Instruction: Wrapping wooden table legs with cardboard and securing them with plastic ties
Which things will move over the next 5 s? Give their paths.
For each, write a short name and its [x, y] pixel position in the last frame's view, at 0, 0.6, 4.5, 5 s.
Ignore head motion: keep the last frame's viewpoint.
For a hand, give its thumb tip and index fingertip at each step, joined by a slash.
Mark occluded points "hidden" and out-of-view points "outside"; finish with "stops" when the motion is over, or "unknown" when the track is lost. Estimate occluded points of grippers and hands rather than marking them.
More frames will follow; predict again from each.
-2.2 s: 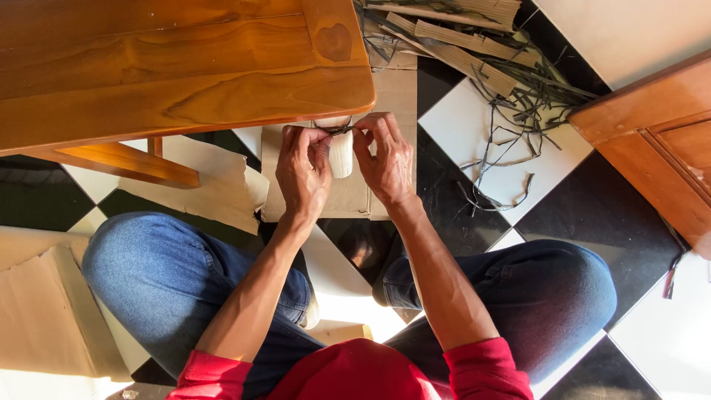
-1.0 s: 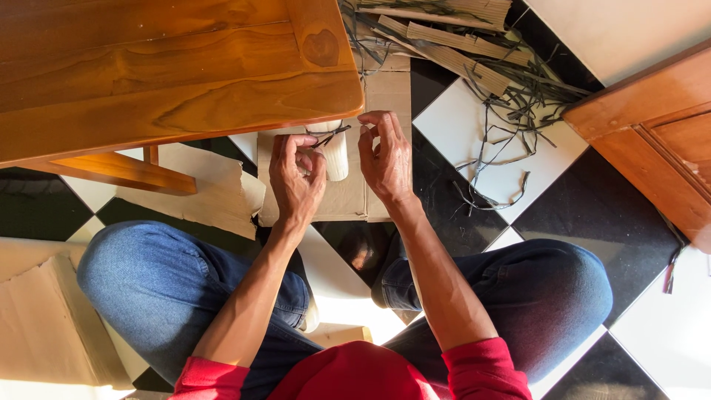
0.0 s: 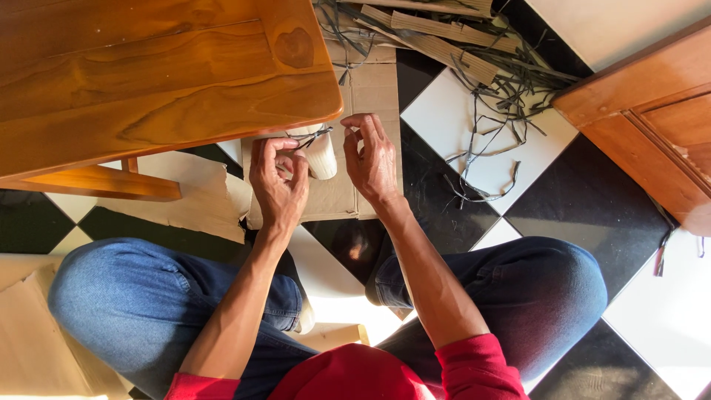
brown wooden door: [653, 122] [653, 122] outside outside
right hand: [351, 131]/[343, 124] [355, 137]/[348, 131] outside outside

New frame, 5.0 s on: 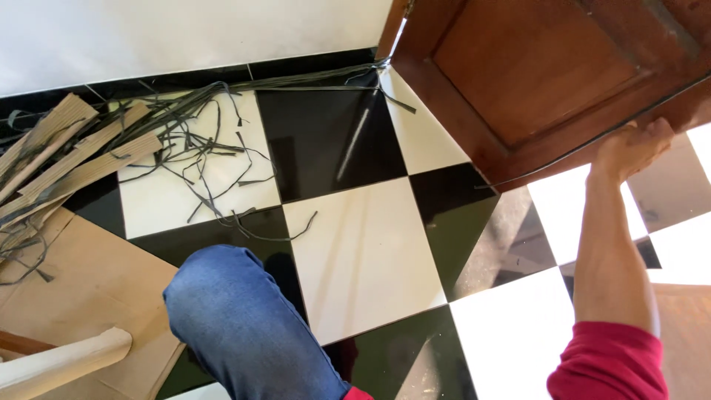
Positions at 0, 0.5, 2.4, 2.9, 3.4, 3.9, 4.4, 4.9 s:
brown wooden door: [550, 78] [162, 240] stops
dark plastic tie: hidden hidden hidden [224, 130] [179, 144] [11, 249] [7, 290] hidden
right hand: [636, 130]/[654, 121] [582, 148]/[599, 137] [255, 141]/[244, 117] [231, 139]/[230, 129] [189, 146]/[199, 141] [7, 242]/[44, 246] [27, 283]/[38, 279] [65, 343]/[65, 342]

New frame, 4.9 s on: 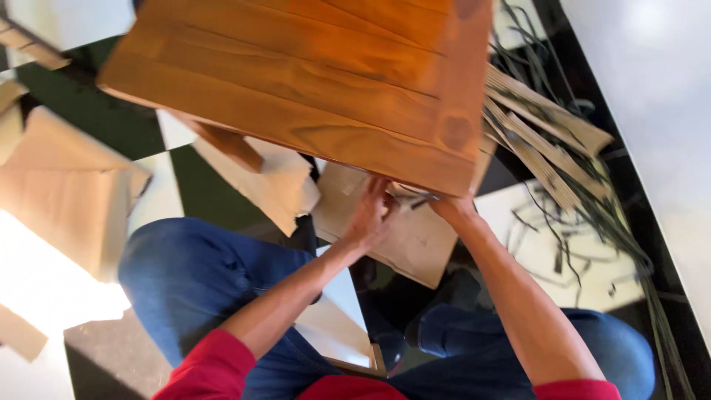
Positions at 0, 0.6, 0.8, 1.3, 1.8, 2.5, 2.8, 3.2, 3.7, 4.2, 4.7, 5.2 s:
dark plastic tie: hidden hidden hidden [368, 158] [371, 171] [377, 177] [386, 181] [395, 187] [382, 184] [386, 180] [389, 178] [396, 182]
left hand: [394, 199]/[397, 171] [399, 185]/[403, 176] [375, 184]/[372, 176] [376, 172]/[373, 183] [378, 180]/[375, 191] [376, 191]/[373, 205] [392, 197]/[384, 210] [400, 196]/[389, 209] [380, 185]/[378, 174] [387, 181]/[387, 185] [374, 177]/[372, 179] [366, 177]/[369, 182]
right hand: [396, 171]/[393, 167] [387, 166]/[383, 165] [408, 183]/[403, 182] [408, 179]/[407, 181] [402, 187]/[404, 188] [401, 182]/[399, 177] [397, 179]/[393, 176] [388, 188]/[381, 178] [385, 193]/[381, 187] [386, 187]/[386, 187] [422, 182]/[410, 180] [426, 170]/[413, 175]

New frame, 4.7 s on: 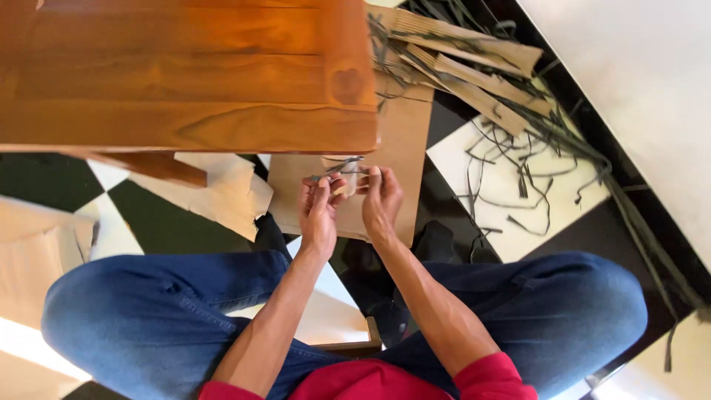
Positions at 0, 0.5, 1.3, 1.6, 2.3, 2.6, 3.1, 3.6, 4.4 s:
dark plastic tie: [342, 174] [350, 177] [352, 174] [353, 175] [360, 168] [358, 169] [355, 172] [359, 176] [353, 173]
left hand: [325, 179]/[325, 182] [319, 181]/[323, 185] [331, 175]/[334, 179] [328, 178]/[333, 180] [355, 179]/[350, 183] [354, 177]/[352, 185] [351, 175]/[351, 176] [356, 175]/[354, 174] [350, 178]/[351, 179]
right hand: [377, 169]/[365, 170] [378, 155]/[367, 164] [379, 150]/[371, 158] [370, 165]/[368, 165] [369, 160]/[366, 161] [368, 164]/[366, 167] [369, 178]/[366, 178] [354, 186]/[351, 187] [362, 184]/[358, 180]

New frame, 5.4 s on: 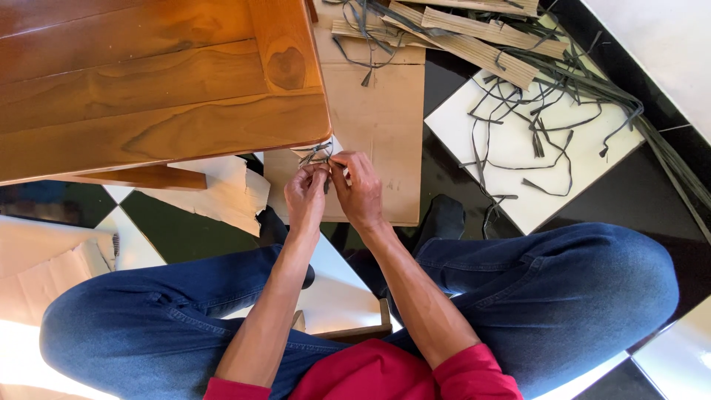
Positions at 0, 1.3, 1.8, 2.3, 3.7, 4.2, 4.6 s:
dark plastic tie: hidden hidden hidden hidden [417, 126] [458, 145] [387, 127]
left hand: [327, 169]/[332, 173] [326, 169]/[325, 165] [328, 164]/[325, 167] [320, 168]/[312, 171] [334, 212]/[331, 206] [328, 207]/[325, 200] [316, 203]/[316, 195]
right hand: [331, 161]/[330, 161] [326, 162]/[330, 165] [332, 156]/[333, 166] [379, 136]/[369, 141] [415, 132]/[419, 129] [461, 145]/[455, 148] [391, 130]/[389, 130]

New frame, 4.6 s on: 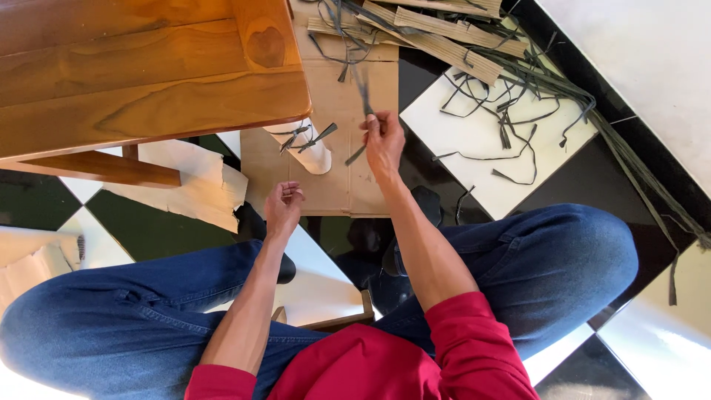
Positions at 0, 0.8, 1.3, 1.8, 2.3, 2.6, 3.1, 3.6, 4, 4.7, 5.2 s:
dark plastic tie: [368, 113] [326, 116] [316, 123] [292, 149] [310, 152] [310, 154] [297, 157] [302, 149] [308, 150] [305, 141] [300, 145]
bent dark plastic tie: [359, 152] [362, 120] stops
left hand: [298, 193]/[298, 185] [266, 139]/[269, 138] [272, 142]/[267, 148] [291, 156]/[294, 162] [297, 157]/[305, 164] [307, 163]/[310, 168] [316, 165]/[313, 174] [297, 153]/[302, 151] [302, 147]/[298, 155] [289, 142]/[288, 148] [280, 154]/[282, 155]
right hand: [371, 116]/[369, 117] [332, 119]/[320, 103] [317, 121]/[314, 123] [323, 144]/[321, 143] [317, 155]/[320, 160] [319, 154]/[312, 150] [308, 161]/[300, 154] [309, 154]/[307, 155] [312, 150]/[312, 152] [335, 129]/[324, 134] [329, 111]/[323, 128]

